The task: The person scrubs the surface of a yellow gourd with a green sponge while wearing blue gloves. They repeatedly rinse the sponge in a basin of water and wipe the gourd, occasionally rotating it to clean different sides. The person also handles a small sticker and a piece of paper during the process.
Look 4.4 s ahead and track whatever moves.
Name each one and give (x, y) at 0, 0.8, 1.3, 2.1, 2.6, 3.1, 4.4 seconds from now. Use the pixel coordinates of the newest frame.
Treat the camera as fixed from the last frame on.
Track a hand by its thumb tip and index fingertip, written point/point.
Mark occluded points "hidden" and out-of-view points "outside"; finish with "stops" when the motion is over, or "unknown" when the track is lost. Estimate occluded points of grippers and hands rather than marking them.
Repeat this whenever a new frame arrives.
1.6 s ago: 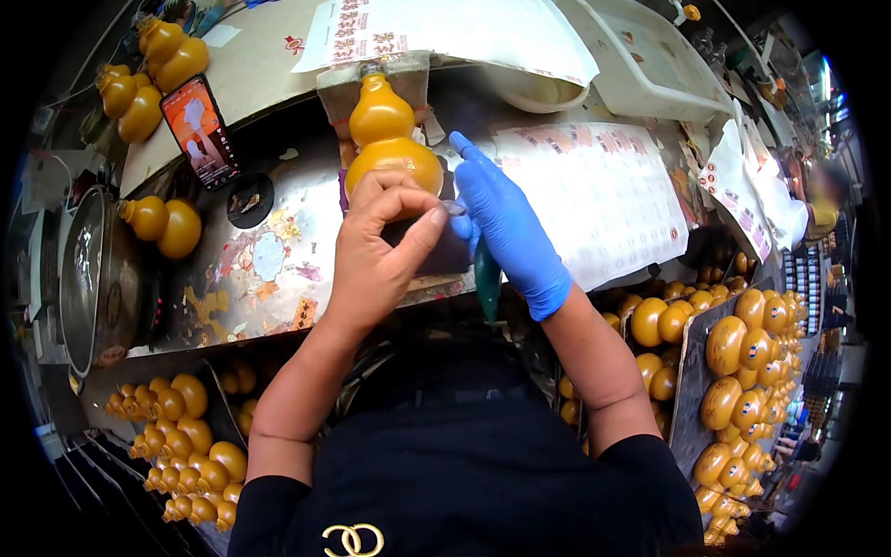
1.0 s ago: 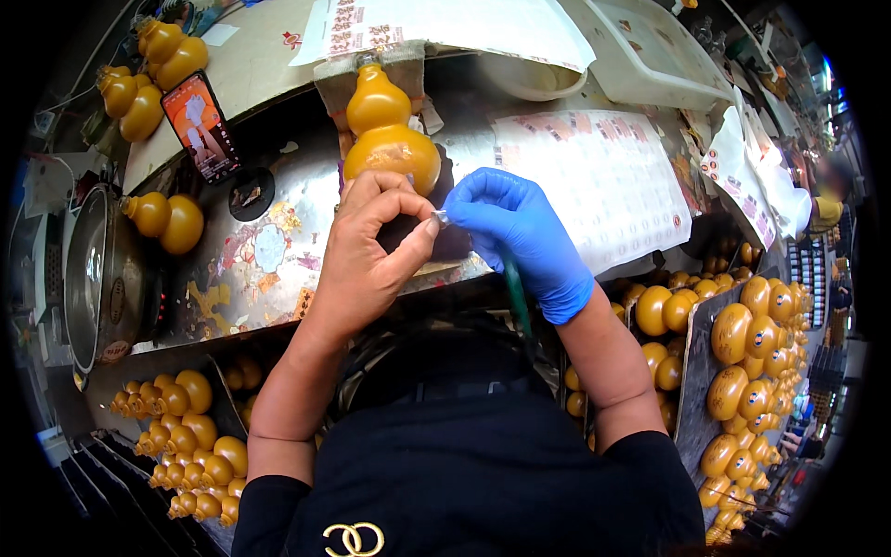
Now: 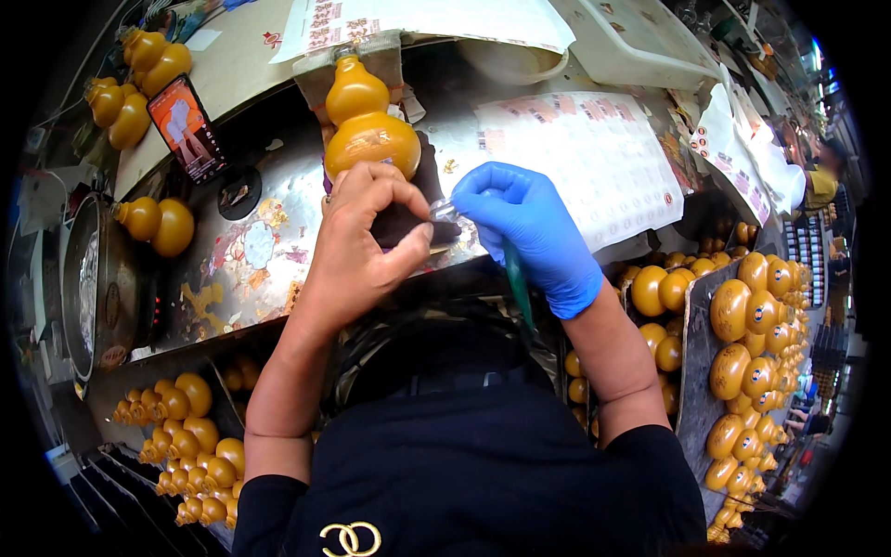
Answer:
green rubber squeegee: (517, 280) (531, 314) (588, 318) (460, 218) (457, 219) (457, 224) (365, 192)
small clear sticker: (441, 210) (450, 230) hidden hidden hidden hidden hidden
left hand: (422, 228)/(414, 216) (421, 242)/(435, 247) (330, 155)/(326, 134) unknown
right hand: (466, 202)/(461, 204) (473, 229)/(471, 231) (531, 266)/(519, 225) (390, 146)/(393, 142) (390, 141)/(396, 143) (389, 164)/(397, 139) (382, 221)/(362, 215)

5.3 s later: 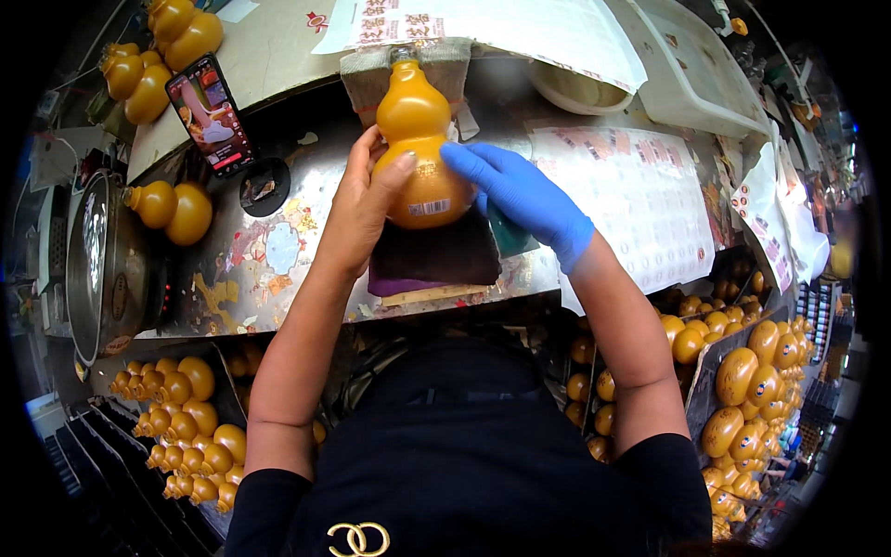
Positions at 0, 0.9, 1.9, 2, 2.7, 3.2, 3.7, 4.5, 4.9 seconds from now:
green rubber squeegee: (507, 230) (451, 140) (496, 173) (502, 184) (401, 211) (440, 123) (597, 255) (437, 18) (561, 67)
left hand: (413, 157)/(390, 127) (377, 166)/(384, 135) (383, 159)/(390, 129) (377, 157)/(392, 131) (382, 155)/(401, 134) (365, 162)/(382, 135) (412, 219)/(385, 145) (434, 233)/(410, 167) (430, 229)/(410, 163)
right hand: (443, 159)/(446, 164) (444, 134)/(436, 109) (500, 163)/(525, 142) (485, 187)/(502, 161) (418, 257)/(384, 245) (432, 130)/(425, 101) (614, 201)/(585, 209) outside (534, 17)/(522, 14)

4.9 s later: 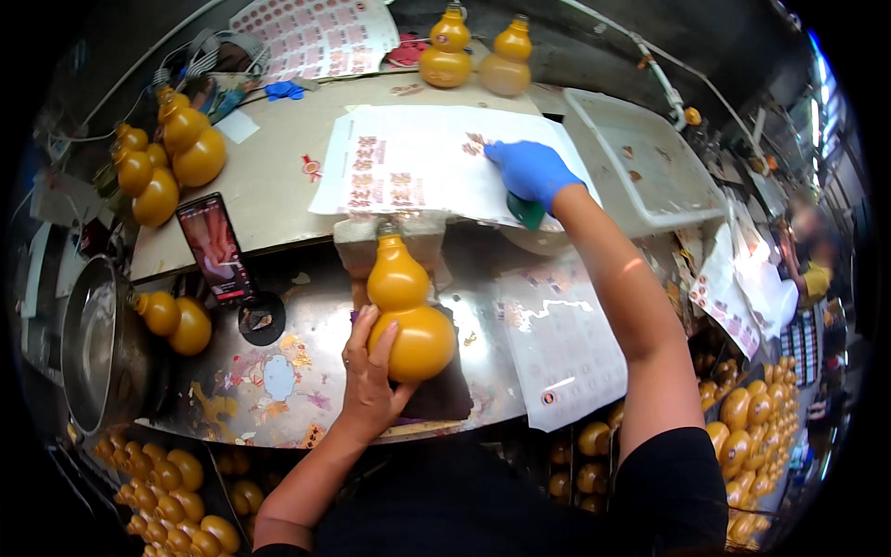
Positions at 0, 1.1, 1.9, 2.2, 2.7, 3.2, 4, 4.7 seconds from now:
green rubber squeegee: (525, 209) (538, 348) (497, 437) (484, 391) (490, 379) (480, 384) stops
clear decal with gold characters: (475, 145) (522, 260) (424, 380) (407, 328) stops
left hand: (411, 371)/(394, 324) (431, 401)/(421, 353) (404, 382)/(398, 373) (414, 378)/(375, 308) (412, 386)/(371, 301) (393, 346)/(376, 299) (395, 354)/(372, 300) (389, 347)/(373, 300)
right hand: (501, 162)/(491, 157) (531, 280)/(521, 282) (450, 385)/(450, 383) (442, 334)/(445, 334) (447, 317)/(438, 298) (430, 334)/(425, 321) (429, 348)/(427, 319) (429, 337)/(428, 318)

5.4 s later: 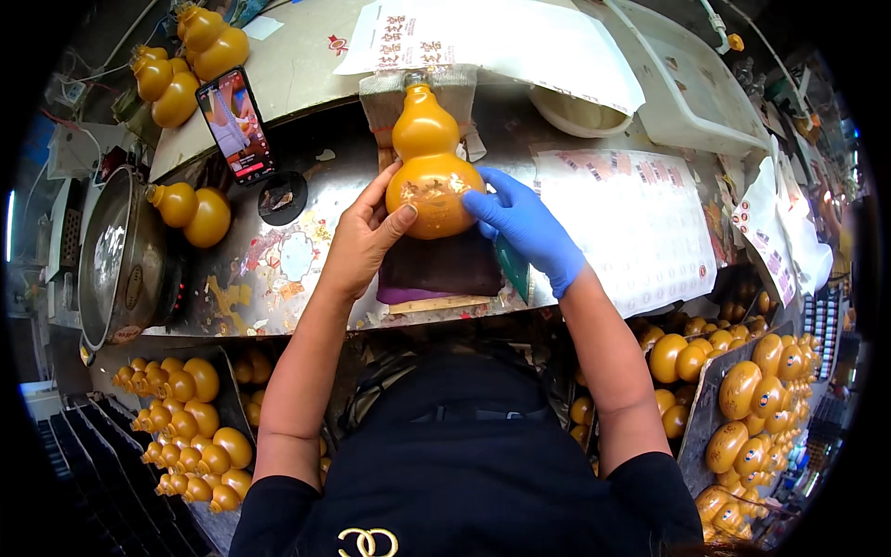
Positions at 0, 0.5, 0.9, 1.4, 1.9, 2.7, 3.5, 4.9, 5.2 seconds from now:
green rubber squeegee: (512, 266) (515, 227) (463, 221) (506, 227) (493, 247) (511, 233) (502, 246) (507, 228) (503, 225)
left hand: (417, 206)/(400, 167) (397, 194)/(394, 159) (417, 208)/(389, 158) (395, 192)/(400, 160) (417, 194)/(402, 153) (407, 182)/(402, 156) (398, 192)/(404, 168) (401, 175)/(411, 165) (387, 174)/(405, 166)
right hand: (463, 195)/(463, 177) (530, 164)/(496, 175) (460, 226)/(485, 198) (490, 227)/(506, 207) (512, 210)/(493, 217) (470, 170)/(460, 193) (469, 185)/(448, 184) (457, 172)/(448, 185) (465, 169)/(452, 189)

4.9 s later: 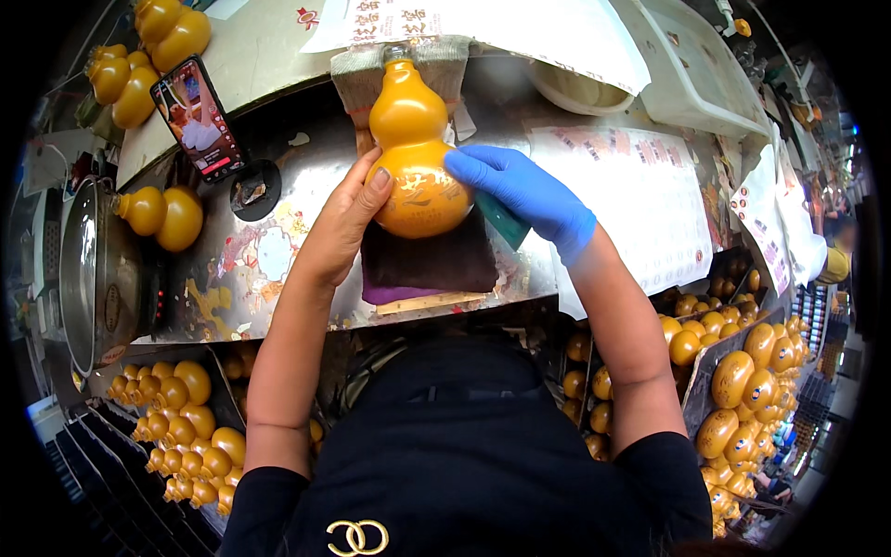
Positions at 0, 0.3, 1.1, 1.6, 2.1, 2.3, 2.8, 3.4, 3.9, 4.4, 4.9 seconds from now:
green rubber squeegee: (503, 220) (497, 216) (442, 171) (502, 233) (495, 218) (502, 201) (488, 193) (448, 236) (445, 140) (479, 166) (415, 208)
clear decal with gold characters: (420, 185) (420, 185) (389, 191) (418, 183) (420, 182) (420, 180) (418, 184) (412, 182) (405, 189) (421, 182) (430, 179)
left hand: (382, 165)/(393, 148) (366, 163)/(386, 148) (365, 168)/(386, 145) (403, 168)/(403, 147) (371, 164)/(393, 150) (349, 158)/(379, 142) (363, 169)/(377, 138) (400, 200)/(381, 143) (398, 202)/(383, 149) (379, 157)/(395, 139) (372, 158)/(396, 144)
right hand: (447, 160)/(435, 170) (455, 155)/(439, 174) (454, 166)/(447, 141) (441, 167)/(437, 169) (459, 154)/(441, 171) (501, 142)/(473, 161) (492, 186)/(505, 174) (446, 247)/(445, 220) (441, 145)/(441, 106) (476, 155)/(494, 138) (420, 242)/(394, 206)

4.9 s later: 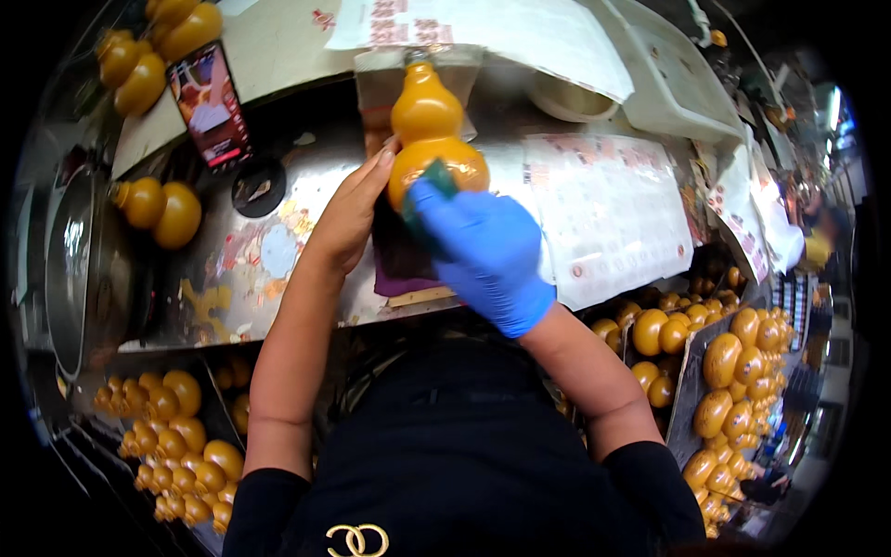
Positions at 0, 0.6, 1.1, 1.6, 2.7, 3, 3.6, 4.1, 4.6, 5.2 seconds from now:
green rubber squeegee: (429, 198) (402, 262) (685, 215) (679, 191) (735, 164) (652, 91) (725, 226) (711, 216) (710, 204) (709, 190)
white decal sheet with round logos and barcodes: (738, 220) (738, 220) (738, 220) (741, 205) (751, 191) (751, 191) (739, 179) (757, 184) (770, 226) (764, 206)
left hand: (378, 157)/(396, 147) (309, 136)/(375, 139) (244, 175)/(300, 157) (249, 174)/(299, 157) (222, 178)/(250, 169) (209, 192)/(236, 180) (176, 191)/(182, 158) (606, 246)/(610, 216) (670, 160)/(661, 168) (689, 165)/(691, 154)
right hand: (431, 233)/(413, 194) (418, 250)/(413, 242) (711, 201)/(700, 207) (713, 168)/(698, 164) (713, 126)/(714, 129) (632, 60)/(636, 58) (714, 205)/(717, 193) (713, 187)/(711, 182) (701, 178)/(699, 174) (718, 159)/(707, 139)

